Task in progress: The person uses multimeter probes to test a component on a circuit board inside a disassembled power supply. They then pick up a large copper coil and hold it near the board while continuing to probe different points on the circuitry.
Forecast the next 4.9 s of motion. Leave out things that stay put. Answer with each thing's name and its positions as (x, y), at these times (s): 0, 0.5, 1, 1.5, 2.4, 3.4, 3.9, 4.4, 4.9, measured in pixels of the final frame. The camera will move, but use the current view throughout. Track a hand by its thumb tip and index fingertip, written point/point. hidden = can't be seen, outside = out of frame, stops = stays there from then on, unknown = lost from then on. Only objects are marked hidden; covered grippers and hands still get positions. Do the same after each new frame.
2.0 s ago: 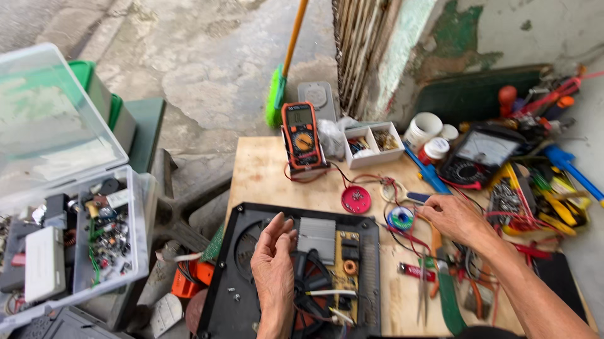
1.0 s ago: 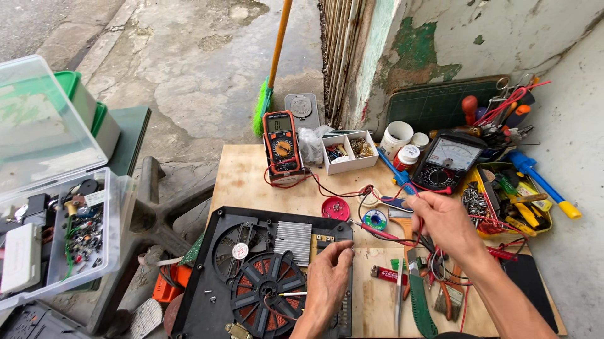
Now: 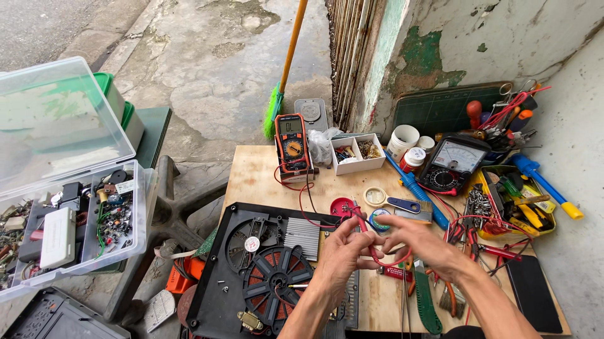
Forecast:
red multimeter probe: (361, 223) (335, 253) (314, 227) (326, 303) (359, 300) (297, 308) (296, 310) (298, 310) (297, 315)
black multimeter probe: (372, 221) (368, 228) (336, 242) (400, 279) (369, 277) (308, 297) (305, 297) (307, 298) (304, 302)
left hand: (375, 238)/(365, 222) (356, 271)/(353, 277) (322, 244)/(331, 237) (333, 320)/(344, 303) (310, 302)/(307, 303) (277, 290)/(282, 286) (281, 291)/(285, 286) stops
right hand: (387, 250)/(371, 228) (419, 193)/(406, 202) (370, 287)/(366, 300) (381, 252)/(380, 257) (350, 276)/(350, 303) (288, 304)/(283, 295) (287, 306)/(280, 296) (290, 307)/(284, 293) (288, 311)/(282, 297)

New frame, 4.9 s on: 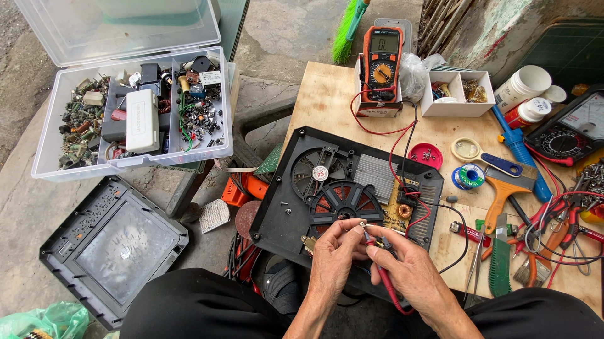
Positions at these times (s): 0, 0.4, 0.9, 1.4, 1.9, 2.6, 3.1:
red multimeter probe: (377, 256) (374, 259) (375, 258) (374, 262) (375, 265) stops
black multimeter probe: (387, 246) (384, 250) (389, 256) (388, 259) (389, 264) (389, 268) (390, 269)
left hand: (361, 232)/(366, 228) (364, 238)/(367, 232) (369, 239)/(372, 234) (370, 243)/(374, 236) (369, 248)/(372, 241) stops
right hand: (370, 251)/(358, 235) (368, 256)/(363, 235) (382, 248)/(369, 235) (381, 250)/(367, 240) (380, 252)/(369, 245) stops

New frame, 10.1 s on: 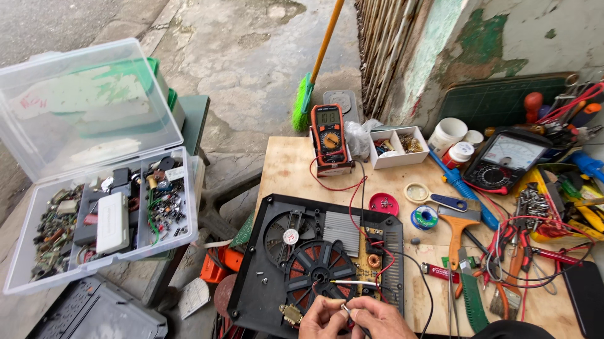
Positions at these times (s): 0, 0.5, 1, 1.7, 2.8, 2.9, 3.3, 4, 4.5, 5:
red multimeter probe: hidden (358, 320) (471, 225) (446, 251) stops
black multimeter probe: (359, 323) (370, 325) (478, 230) (484, 233) stops
round copper induction coil: (320, 275) (320, 275) (320, 275) (320, 275) (333, 283) (344, 269) (415, 271) (408, 272) (320, 304) (271, 306)
left hand: (346, 312)/(347, 310) (342, 303)/(341, 304) (308, 287)/(314, 282) (293, 288)/(299, 282) (322, 287)/(318, 283) (340, 291)/(335, 282) (448, 332)/(458, 323) (360, 298)/(361, 270) (281, 300)/(293, 292) (239, 278)/(243, 285)
right hand: (353, 315)/(345, 313) (353, 336)/(356, 316) (472, 243)/(475, 228) (305, 293)/(302, 286) (360, 271)/(355, 280) (373, 266)/(362, 281) (461, 275)/(454, 280) (451, 285)/(424, 257) (371, 316)/(332, 310) (379, 277)/(374, 268)

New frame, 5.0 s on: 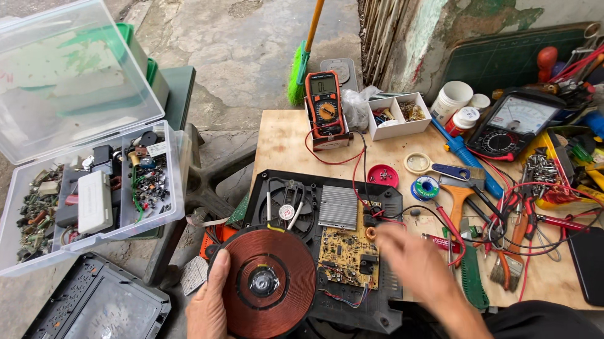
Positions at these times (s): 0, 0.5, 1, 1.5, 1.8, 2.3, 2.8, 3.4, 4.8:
red multimeter probe: (449, 224) (449, 224) (464, 204) hidden hidden hidden hidden hidden hidden
black multimeter probe: (489, 204) (489, 204) (490, 194) (497, 183) stops
round copper induction coil: (265, 282) (309, 262) (320, 264) (328, 251) (334, 254) (320, 275) (327, 255) (349, 243) (350, 239)
left hand: (231, 255)/(236, 261) (281, 235)/(285, 246) (298, 238)/(305, 261) (309, 224)/(311, 248) (316, 222)/(322, 237) (299, 242)/(310, 256) (300, 225)/(312, 232) (289, 224)/(324, 219) (290, 237)/(327, 239)
right hand: (377, 249)/(372, 240) (362, 189)/(366, 175) (435, 96)/(438, 105) (392, 172)/(386, 170) (374, 195)/(367, 195) (392, 204)/(387, 207) (355, 251)/(342, 251) (389, 241)/(371, 232) (389, 239)/(374, 229)

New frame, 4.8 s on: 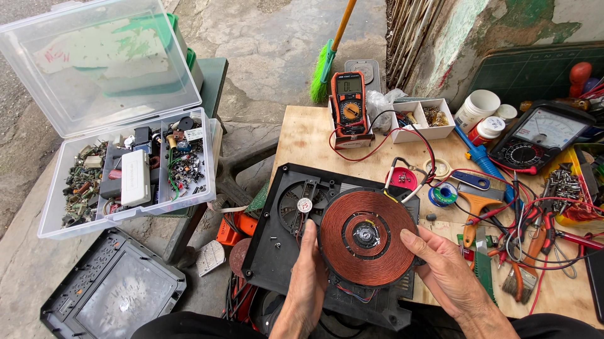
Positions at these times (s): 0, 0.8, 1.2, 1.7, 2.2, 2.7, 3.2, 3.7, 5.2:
round copper induction coil: (367, 235) (364, 236) (364, 237) (365, 236) (418, 218) (435, 216) (425, 225) (436, 250) (447, 261)
left hand: (310, 228)/(344, 233) (350, 248)/(343, 239) (345, 244)/(343, 238) (351, 253)/(345, 239) (298, 247)/(318, 244) (378, 244)/(368, 221) (391, 244)/(393, 242) (421, 283)/(414, 277) (434, 300)/(424, 297)
right hand: (405, 239)/(390, 228) (398, 241)/(383, 232) (396, 242)/(382, 232) (400, 240)/(385, 233) (443, 228)/(432, 218) (450, 230)/(448, 235) (446, 240)/(441, 238) (459, 265)/(445, 254) (478, 277)/(453, 270)

